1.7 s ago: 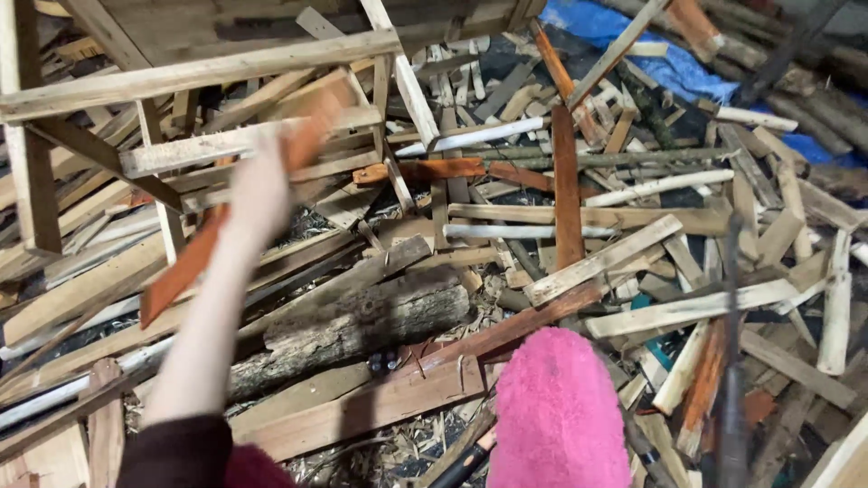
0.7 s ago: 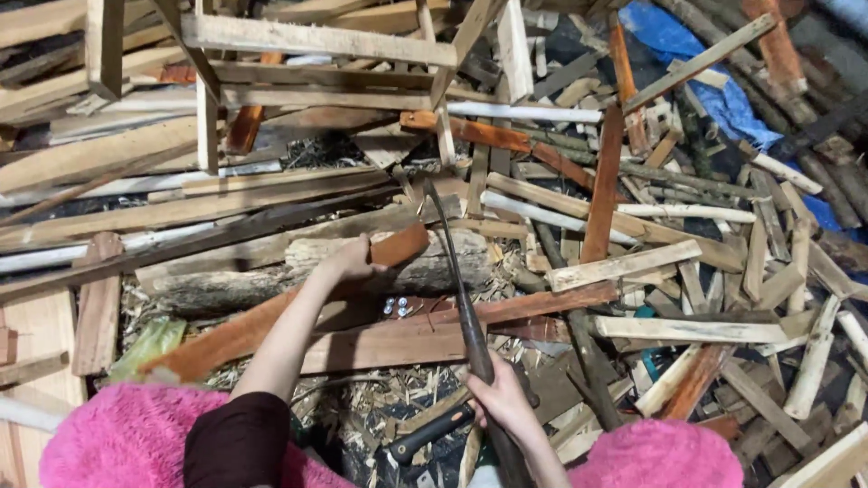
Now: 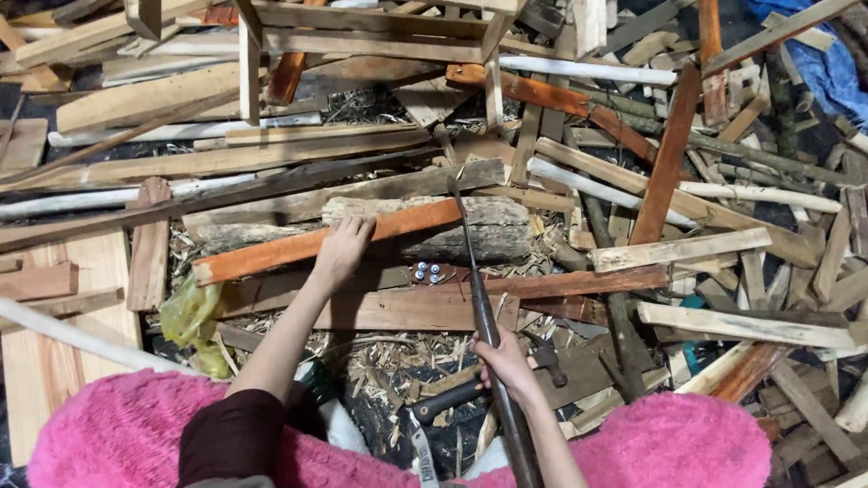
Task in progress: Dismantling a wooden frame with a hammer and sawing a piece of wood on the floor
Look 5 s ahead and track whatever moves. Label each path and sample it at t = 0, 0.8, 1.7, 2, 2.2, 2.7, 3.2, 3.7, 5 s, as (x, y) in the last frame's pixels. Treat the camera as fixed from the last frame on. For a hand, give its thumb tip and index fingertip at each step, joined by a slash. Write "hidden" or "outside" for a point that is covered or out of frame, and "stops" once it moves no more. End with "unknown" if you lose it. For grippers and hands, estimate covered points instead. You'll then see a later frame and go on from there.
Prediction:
orange-brown wooden slat: (328, 241) (325, 243) (344, 206) (333, 209) (328, 214) (319, 228) (321, 237) (322, 241) (329, 235)
long-handled billhook machete: (484, 309) (492, 293) (485, 310) (481, 316) (490, 324) (497, 311) (542, 276) (501, 317) (569, 264)
left hand: (368, 236)/(371, 217) (365, 216)/(365, 215) (300, 207)/(302, 219) (302, 197)/(301, 203) (293, 207)/(303, 202) (297, 233)/(300, 245) (295, 246)/(296, 260) (304, 248)/(304, 249) (313, 236)/(308, 247)
right hand: (475, 347)/(476, 338) (484, 340)/(508, 284) (482, 349)/(496, 301) (480, 366)/(503, 304) (496, 393)/(508, 327) (498, 374)/(511, 323) (526, 331)/(562, 277) (512, 347)/(508, 309) (544, 329)/(561, 310)

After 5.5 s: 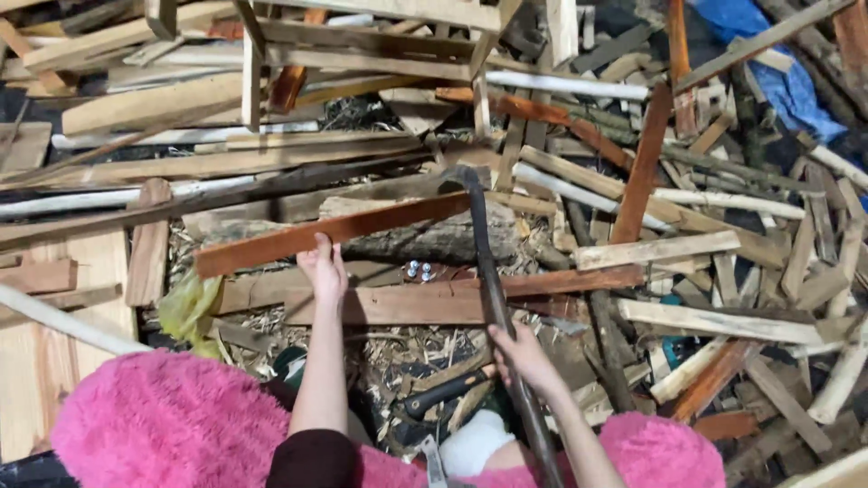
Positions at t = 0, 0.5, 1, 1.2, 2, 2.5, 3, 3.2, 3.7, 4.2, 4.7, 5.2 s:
orange-brown wooden slat: (334, 230) (335, 237) (329, 238) (329, 241) (332, 241) (337, 235) (347, 228) (363, 217) (343, 231) (350, 240) stops
long-handled billhook machete: (494, 298) (501, 295) (502, 279) (512, 259) (495, 292) (505, 273) (506, 307) (515, 305) (509, 311) (540, 268) (512, 284) (510, 305)
left hand: (316, 230)/(312, 245) (316, 244)/(312, 251) (311, 243)/(307, 252) (313, 246)/(306, 247) (316, 246)/(313, 262) (315, 242)/(312, 260) (346, 229)/(328, 222) (385, 221)/(378, 216) (338, 224)/(320, 224) (340, 240)/(326, 234) stops
right hand: (491, 327)/(494, 340) (494, 332)/(509, 329) (496, 325)/(510, 314) (496, 313)/(513, 308) (482, 336)/(501, 337) (506, 322)/(519, 327) (504, 340)/(522, 338) (514, 343)/(525, 345) (502, 342)/(509, 352) (518, 302)/(532, 306) (507, 317)/(513, 327) (505, 316)/(507, 336)

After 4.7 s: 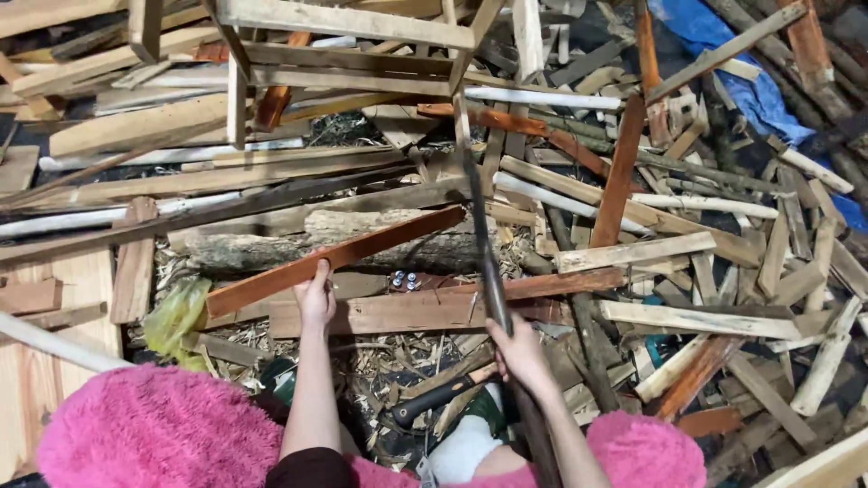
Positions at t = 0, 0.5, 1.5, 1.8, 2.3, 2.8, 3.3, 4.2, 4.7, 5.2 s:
long-handled billhook machete: (494, 291) (492, 312) (496, 290) (494, 316) (499, 317) (483, 313) (500, 289) (493, 320) (508, 298) (522, 288)
left hand: (326, 258)/(312, 253) (330, 255)/(317, 252) (328, 259)/(317, 253) (327, 259)/(314, 253) (332, 242)/(307, 242) (331, 243)/(310, 231) (317, 244)/(307, 245) (321, 260)/(320, 251) (334, 254)/(321, 250) (337, 261)/(324, 258)
right hand: (489, 323)/(496, 333) (487, 323)/(490, 343) (488, 325)/(494, 339) (491, 343)/(499, 355) (501, 329)/(498, 353) (479, 343)/(497, 344) (491, 330)/(499, 330) (485, 343)/(490, 361) (496, 339)/(510, 338) (512, 321)/(514, 336)

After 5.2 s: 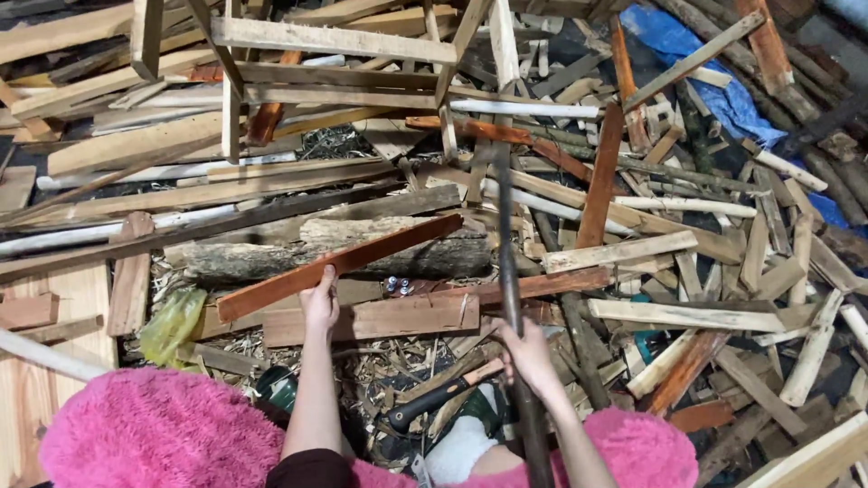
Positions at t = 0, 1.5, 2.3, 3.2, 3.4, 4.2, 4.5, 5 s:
orange-brown wooden slat: (340, 263) (341, 268) (334, 260) (394, 235) (336, 231) (322, 258) stops
long-handled billhook machete: (510, 287) (506, 281) (490, 324) (483, 326) (492, 343) (493, 302) (478, 319) (478, 320)
left hand: (331, 269)/(319, 266) (332, 259)/(325, 269) (328, 265)/(315, 254) (418, 233)/(408, 231) (358, 230)/(331, 229) (318, 254)/(294, 259) (321, 255)/(294, 259) (324, 255)/(310, 253)
right hand: (501, 320)/(504, 335) (494, 316)/(497, 329) (494, 349)/(490, 368) (490, 354)/(498, 351) (477, 361)/(498, 339) (475, 325)/(488, 286) (478, 344)/(485, 312) (470, 340)/(480, 305)

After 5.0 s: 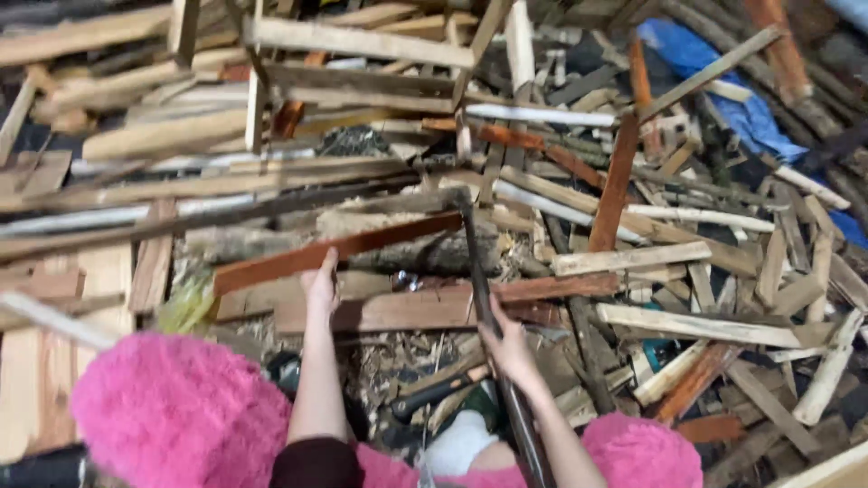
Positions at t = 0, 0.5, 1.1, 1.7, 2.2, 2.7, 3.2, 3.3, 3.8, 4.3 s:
orange-brown wooden slat: (338, 249) (336, 258) (335, 259) (336, 256) (340, 261) (337, 259) (340, 263) stops
long-handled billhook machete: (486, 312) (496, 280) (498, 285) (493, 288) (484, 317) (482, 317) (503, 282) (482, 317) (486, 295) (481, 315)
left hand: (336, 248)/(323, 247) (330, 255)/(314, 255) (329, 257)/(315, 255) (328, 253)/(315, 254) (330, 258)/(322, 260) (325, 263)/(318, 264) (326, 259)/(316, 255) (326, 257)/(320, 258) (327, 259)/(322, 269) (328, 255)/(321, 271)
right hand: (478, 330)/(488, 297) (480, 306)/(495, 264) (493, 319)/(504, 281) (487, 324)/(498, 288) (483, 350)/(491, 313) (482, 337)/(493, 302) (494, 326)/(508, 282) (478, 345)/(482, 317) (479, 336)/(490, 299) (474, 337)/(483, 342)

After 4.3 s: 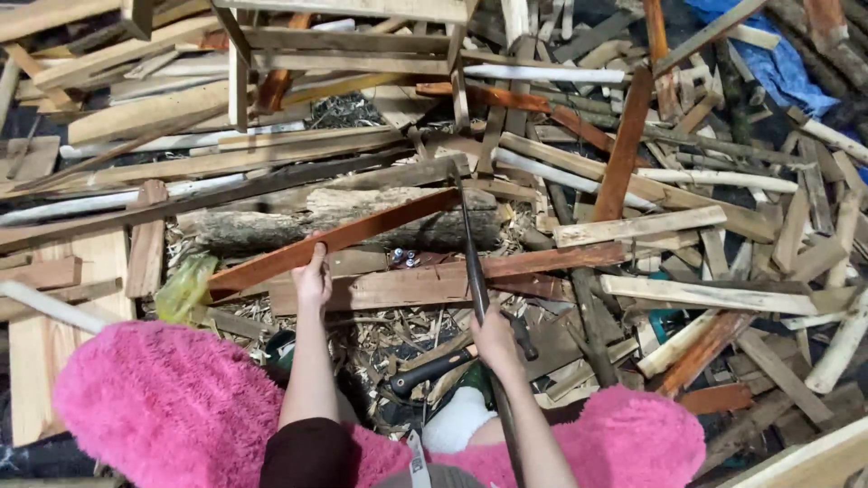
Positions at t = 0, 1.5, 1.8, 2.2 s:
orange-brown wooden slat: (334, 240) (325, 218) (332, 231) (317, 231)
long-handled billhook machete: (479, 291) (514, 279) (493, 291) (496, 265)
left hand: (318, 231)/(312, 248) (303, 203)/(289, 206) (310, 216)/(301, 243) (292, 217)/(290, 248)
right hand: (471, 314)/(481, 318) (505, 319)/(508, 326) (488, 340)/(494, 323) (495, 321)/(512, 279)

